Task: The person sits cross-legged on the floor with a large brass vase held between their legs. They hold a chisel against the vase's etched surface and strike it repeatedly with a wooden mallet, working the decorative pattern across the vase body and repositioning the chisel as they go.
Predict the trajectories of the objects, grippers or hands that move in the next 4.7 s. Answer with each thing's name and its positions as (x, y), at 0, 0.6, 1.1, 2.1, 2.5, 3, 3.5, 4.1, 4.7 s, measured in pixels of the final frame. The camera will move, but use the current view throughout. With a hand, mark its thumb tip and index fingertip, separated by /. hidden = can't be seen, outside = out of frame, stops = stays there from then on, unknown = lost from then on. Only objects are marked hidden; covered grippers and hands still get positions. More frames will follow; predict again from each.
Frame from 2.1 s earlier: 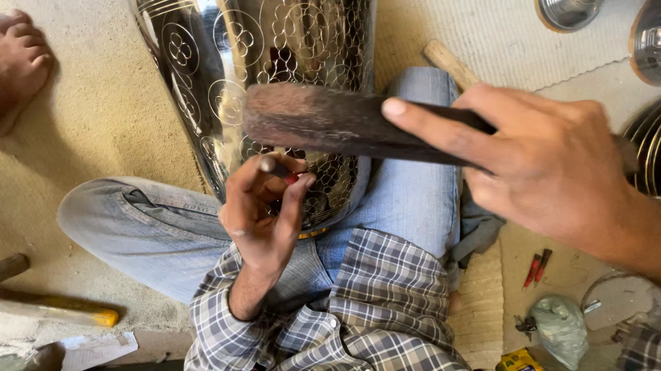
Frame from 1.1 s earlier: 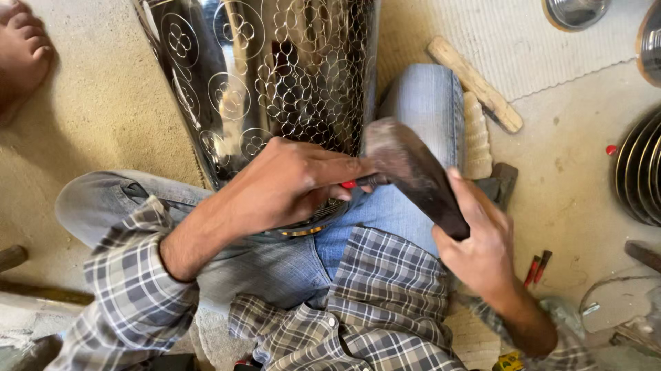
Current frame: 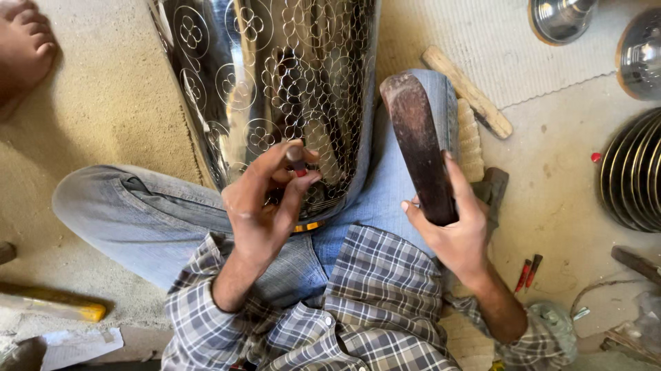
dark wooden mallet stick: (423, 160) (405, 131) (477, 162) (415, 218) (467, 187) (411, 165) (368, 161) (395, 160) (375, 153)
small metal chisel with red band: (299, 165) (319, 158) (342, 171) (355, 199) (331, 169) (316, 169) (312, 174) (308, 180) (300, 184)
left hand: (308, 169)/(294, 143) (318, 166)/(318, 139) (324, 179)/(347, 153) (349, 211)/(367, 202) (327, 179)/(342, 149) (320, 173)/(325, 149) (291, 177)/(281, 170) (313, 179)/(307, 162) (311, 188)/(303, 180)
right hand: (411, 203)/(447, 156) (435, 172)/(439, 113) (450, 206)/(515, 153) (420, 251)/(440, 216) (454, 220)/(518, 178) (457, 188)/(430, 146) (440, 173)/(349, 131) (458, 181)/(421, 139) (450, 182)/(415, 149)

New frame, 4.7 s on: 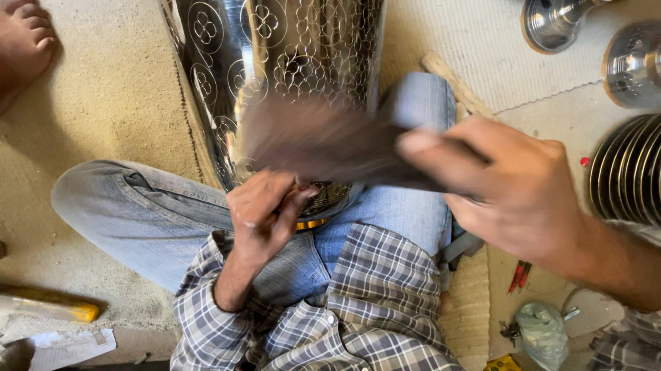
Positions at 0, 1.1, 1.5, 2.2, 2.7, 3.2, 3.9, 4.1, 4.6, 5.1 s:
dark wooden mallet stick: (377, 153) (378, 151) (440, 193) (473, 219) (409, 212) (393, 197) (386, 178) (384, 184) (429, 204) (426, 221)
small metal chisel with red band: (301, 183) (300, 186) (353, 200) (364, 212) (359, 209) (283, 180) (297, 188) (300, 190) (334, 201) (344, 181)
left hand: (311, 188)/(304, 179) (311, 188)/(303, 182) (317, 195)/(361, 189) (346, 219)/(386, 212) (345, 207)/(381, 207) (293, 179)/(286, 164) (300, 194)/(292, 188) (304, 191)/(302, 182) (296, 200)/(335, 191) (333, 195)/(351, 173)
right hand: (449, 183)/(419, 148) (440, 185)/(418, 136) (428, 226)/(464, 180) (406, 255)/(450, 220) (404, 251)/(435, 220) (408, 213)/(437, 186) (443, 198)/(403, 165) (437, 212)/(416, 165) (420, 237)/(456, 193) (404, 250)/(450, 218)

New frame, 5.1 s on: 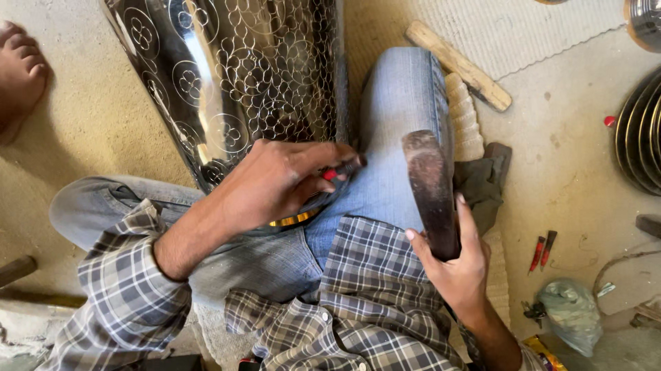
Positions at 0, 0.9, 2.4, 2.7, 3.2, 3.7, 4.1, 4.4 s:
dark wooden mallet stick: (434, 202) (409, 185) (388, 178) (398, 179) (432, 213) (450, 204) (457, 208) (432, 204)
small metal chisel with red band: (339, 170) (326, 177) (295, 183) (323, 178) (347, 190) (351, 190) (350, 191) (347, 165)
left hand: (329, 185)/(345, 161) (308, 186)/(331, 164) (298, 183)/(295, 168) (319, 184)/(331, 156) (321, 200)/(356, 184) (337, 203)/(370, 184) (334, 197)/(370, 185) (333, 174)/(360, 153)
right hand: (414, 235)/(459, 197) (429, 225)/(437, 179) (430, 203)/(429, 154) (436, 214)/(429, 167) (421, 243)/(455, 200) (421, 244)/(474, 196) (420, 246)/(459, 198) (420, 242)/(451, 195)

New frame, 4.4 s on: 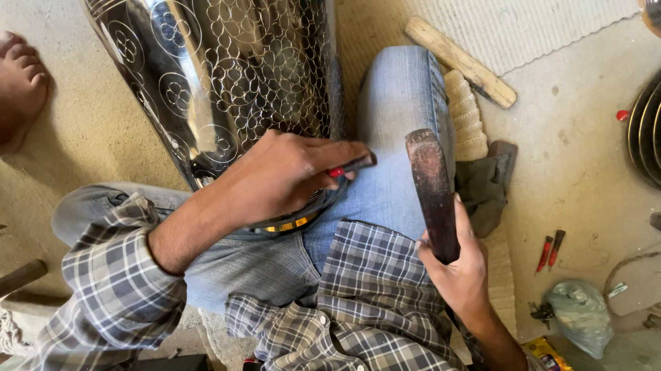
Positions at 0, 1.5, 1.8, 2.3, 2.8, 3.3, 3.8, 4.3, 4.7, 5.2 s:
dark wooden mallet stick: (436, 203) (410, 146) (411, 174) (401, 152) (420, 183) (381, 188) (395, 185) (397, 172) (396, 166) (436, 180)
small metal chisel with red band: (347, 167) (302, 173) (299, 179) (294, 189) hidden hidden hidden hidden (302, 177) (331, 172)
left hand: (333, 176)/(360, 154) (301, 183)/(299, 162) (296, 179)/(296, 174) (294, 190)/(299, 179) (294, 193)/(275, 193) (297, 217)/(246, 211) (292, 199)/(275, 194) (293, 190)/(291, 187) (303, 181)/(304, 175) (328, 182)/(342, 160)
right hand: (424, 241)/(455, 194) (434, 179)/(459, 133) (452, 164)/(393, 162) (434, 188)/(443, 142) (460, 174)/(367, 172) (438, 173)/(394, 165) (436, 164)/(357, 173) (461, 175)/(400, 151) (456, 184)/(406, 147) (424, 224)/(440, 179)

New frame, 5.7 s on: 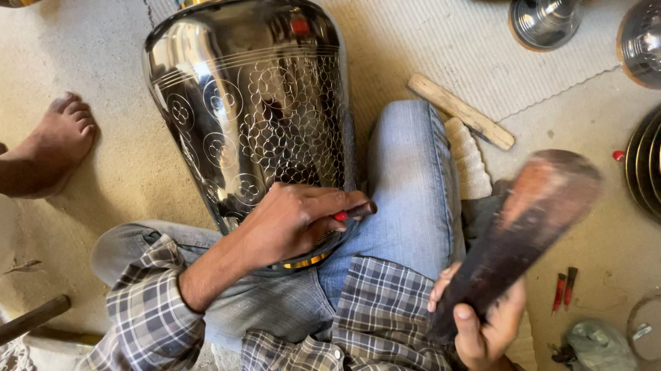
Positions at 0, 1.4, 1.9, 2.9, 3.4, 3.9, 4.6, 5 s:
dark wooden mallet stick: (506, 253) (442, 242) (447, 252) (538, 227) (427, 181) (383, 183) (372, 233) (371, 209)
small metal chisel with red band: (350, 213) (367, 237) (367, 239) (351, 211) (323, 208) (281, 226) hidden hidden
left hand: (345, 225)/(367, 200) (351, 250)/(390, 237) (353, 253)/(393, 239) (313, 226)/(365, 190) (320, 212)/(325, 185) (298, 221)/(282, 205) (303, 254)/(271, 245) (283, 226)/(253, 216)
right hand: (461, 303)/(502, 251) (414, 284)/(454, 237) (420, 295)/(454, 245) (457, 252)/(516, 217) (454, 232)/(460, 166) (440, 209)/(411, 165) (420, 205)/(343, 220) (438, 206)/(398, 185)

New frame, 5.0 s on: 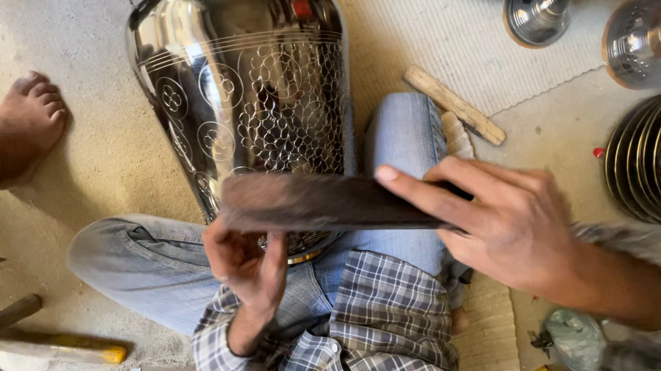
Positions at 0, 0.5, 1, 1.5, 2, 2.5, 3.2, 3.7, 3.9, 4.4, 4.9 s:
dark wooden mallet stick: (367, 203) (460, 181) (407, 216) (451, 228) (450, 228) (469, 196) (397, 182) (430, 186) (447, 187) (463, 216) (404, 228)
small metal chisel with red band: hidden (322, 201) (351, 213) (362, 212) (368, 210) (334, 195) (302, 203) (274, 211) (295, 206) (319, 210) hidden
left hand: (274, 219)/(244, 209) (318, 209)/(328, 183) (324, 218)/(360, 206) (351, 225)/(383, 206) (356, 218)/(393, 203) (329, 213)/(344, 178) (305, 206)/(300, 184) (291, 213)/(276, 197) (306, 217)/(295, 190) (318, 217)/(316, 201) (318, 214)/(325, 199)
right hand: (432, 200)/(396, 179) (432, 238)/(466, 182) (422, 253)/(445, 212) (423, 259)/(466, 223) (434, 252)/(473, 213) (457, 224)/(491, 191) (444, 204)/(414, 161) (427, 220)/(441, 171) (409, 232)/(431, 198) (442, 253)/(488, 207) (439, 259)/(442, 221)

